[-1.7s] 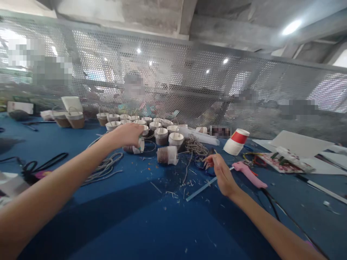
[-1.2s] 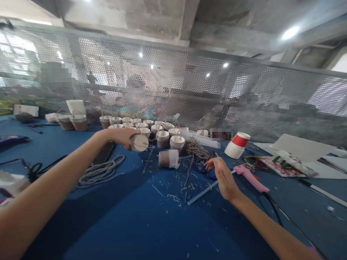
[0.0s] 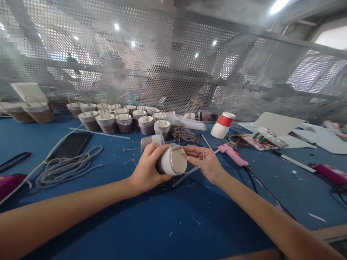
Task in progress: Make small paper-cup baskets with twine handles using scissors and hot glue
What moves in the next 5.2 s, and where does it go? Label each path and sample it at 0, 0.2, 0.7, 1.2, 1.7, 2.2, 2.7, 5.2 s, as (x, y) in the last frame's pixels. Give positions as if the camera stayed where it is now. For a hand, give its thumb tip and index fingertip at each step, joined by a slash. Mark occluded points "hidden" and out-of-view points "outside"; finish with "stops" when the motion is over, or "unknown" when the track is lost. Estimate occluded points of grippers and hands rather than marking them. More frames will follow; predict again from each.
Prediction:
twine-wrapped paper cup basket: (172, 160) (171, 161) (171, 161) (173, 164) (173, 165) (169, 160) (172, 161) (84, 97)
left hand: (172, 172)/(173, 147) (172, 172)/(172, 147) (172, 172)/(172, 147) (173, 173)/(175, 148) (172, 171)/(176, 149) (166, 163)/(166, 144) (170, 165)/(172, 148) (80, 74)/(99, 86)
right hand: (186, 158)/(182, 149) (185, 158)/(181, 149) (186, 158)/(182, 149) (185, 160)/(181, 150) (184, 159)/(182, 151) (177, 171)/(170, 152) (175, 172)/(171, 152) (193, 147)/(190, 151)

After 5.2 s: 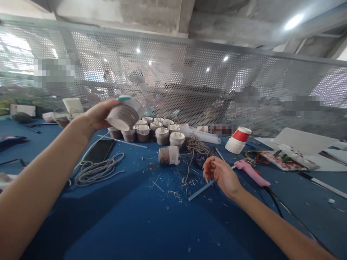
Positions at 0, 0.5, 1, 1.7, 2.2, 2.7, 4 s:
twine-wrapped paper cup basket: (126, 114) (121, 113) (116, 111) (130, 138) (134, 141) (136, 144) (136, 144)
right hand: (212, 161)/(209, 164) (221, 153)/(215, 146) (156, 103)/(144, 115) (182, 117)/(184, 120) (200, 123)/(202, 129) (185, 119)/(190, 128) (183, 105)/(197, 100)

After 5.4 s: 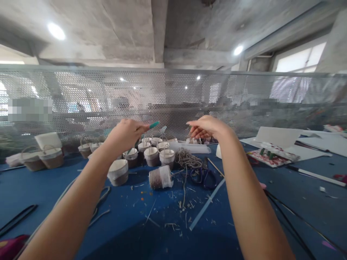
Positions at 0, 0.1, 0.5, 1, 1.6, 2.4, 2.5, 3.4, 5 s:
twine-wrapped paper cup basket: (160, 178) (160, 178) (160, 178) (158, 172) (163, 158) (156, 145) (156, 132) (148, 126) (146, 171)
left hand: (145, 129)/(145, 135) (140, 132)/(150, 125) (147, 184)/(164, 157) (155, 184)/(168, 166) (155, 169)/(171, 149) (153, 145)/(160, 138) (152, 129)/(159, 129) (141, 120)/(155, 123) (145, 175)/(150, 163)
right hand: (186, 124)/(190, 131) (182, 132)/(190, 138) (186, 133)/(195, 141) (193, 133)/(202, 142) (188, 137)/(196, 145) (185, 143)/(188, 145) (183, 143)/(183, 143) (151, 138)/(157, 143) unknown

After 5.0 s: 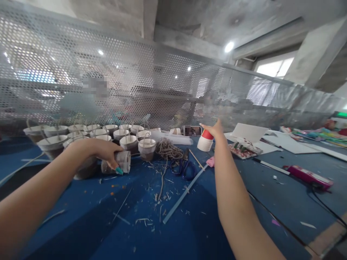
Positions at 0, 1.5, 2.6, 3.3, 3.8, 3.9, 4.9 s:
twine-wrapped paper cup basket: (117, 162) (103, 173) stops
red and white paper cup: hidden (103, 70) (130, 122) (147, 157) (136, 177) (137, 177) (143, 183)
blue-handled scissors: (183, 167) (183, 167) (201, 146) (195, 154) (172, 174) (171, 174) (175, 172)
left hand: (116, 167)/(125, 153) (124, 117)/(126, 75) (133, 125)/(139, 99) (150, 169)/(145, 138) (142, 186)/(131, 158) (142, 185)/(133, 162) (147, 200)/(143, 168)

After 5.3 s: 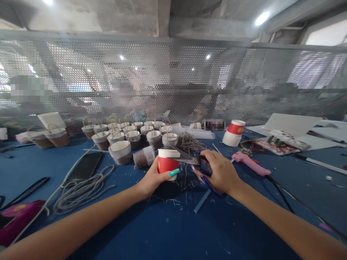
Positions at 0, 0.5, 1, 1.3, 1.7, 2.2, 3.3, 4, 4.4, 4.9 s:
left hand: (176, 172)/(172, 160) (182, 181)/(174, 161) (181, 180)/(175, 164) (179, 175)/(174, 163) (179, 174)/(172, 161) (182, 180)/(174, 161) (180, 177)/(171, 158) (182, 182)/(171, 159) (182, 181)/(171, 158) (181, 179)/(170, 157)

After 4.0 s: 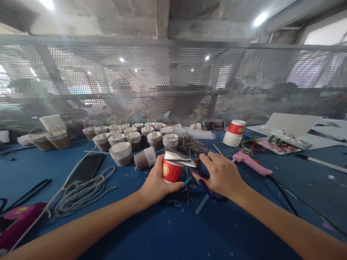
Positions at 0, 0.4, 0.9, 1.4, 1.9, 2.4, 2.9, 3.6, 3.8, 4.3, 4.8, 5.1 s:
left hand: (183, 183)/(172, 159) (184, 182)/(172, 159) (183, 180)/(171, 158) (179, 175)/(173, 156) (181, 178)/(172, 159) (180, 176)/(172, 159) (178, 174)/(170, 158) (182, 181)/(169, 156) stops
right hand: (193, 171)/(200, 160) (195, 169)/(200, 161) (197, 168)/(202, 164) (197, 167)/(204, 164) (195, 169)/(201, 160) (199, 167)/(204, 161) (200, 165)/(205, 162) (195, 169)/(201, 162) (196, 168)/(203, 162) (197, 167)/(205, 164) (197, 169)/(203, 164) (194, 171)/(201, 164)

